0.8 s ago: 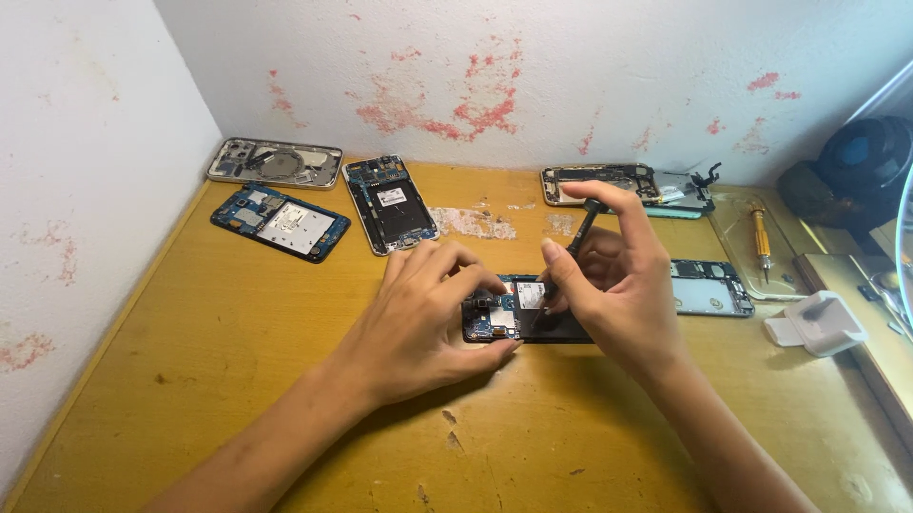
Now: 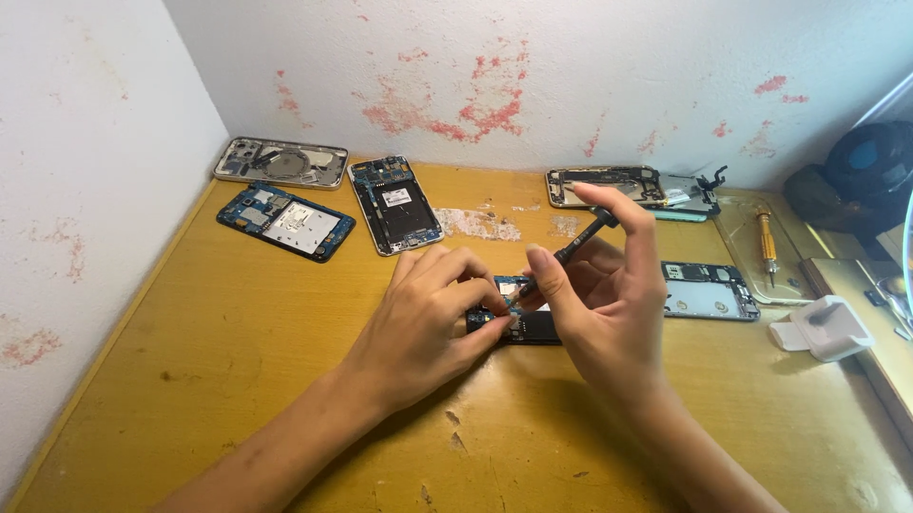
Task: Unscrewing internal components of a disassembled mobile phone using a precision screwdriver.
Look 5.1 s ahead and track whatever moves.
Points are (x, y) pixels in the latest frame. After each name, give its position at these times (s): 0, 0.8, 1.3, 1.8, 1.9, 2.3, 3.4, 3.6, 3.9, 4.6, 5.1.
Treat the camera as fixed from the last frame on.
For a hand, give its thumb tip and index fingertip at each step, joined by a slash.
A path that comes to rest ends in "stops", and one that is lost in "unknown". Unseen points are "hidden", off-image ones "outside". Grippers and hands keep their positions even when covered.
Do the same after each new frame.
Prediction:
black precision screwdriver: (564, 255) (562, 261) (561, 261) (557, 261) (550, 263) (518, 283) (500, 291) (503, 287) (499, 291) (509, 280) (507, 291)
left hand: (503, 330)/(493, 317) (500, 323)/(486, 309) (500, 324)/(481, 308) (502, 316)/(481, 305) (505, 344)/(483, 293) (479, 367)/(472, 276) (484, 366)/(472, 288) (483, 361)/(474, 280) (484, 361)/(472, 283) (459, 352)/(467, 281) (453, 294)/(471, 281)
right hand: (535, 254)/(581, 189) (532, 262)/(587, 196) (531, 264)/(586, 198) (527, 267)/(580, 200) (523, 269)/(571, 203) (489, 296)/(523, 226) (472, 306)/(497, 242) (493, 304)/(506, 227) (485, 318)/(506, 237) (499, 287)/(507, 222) (500, 278)/(505, 230)

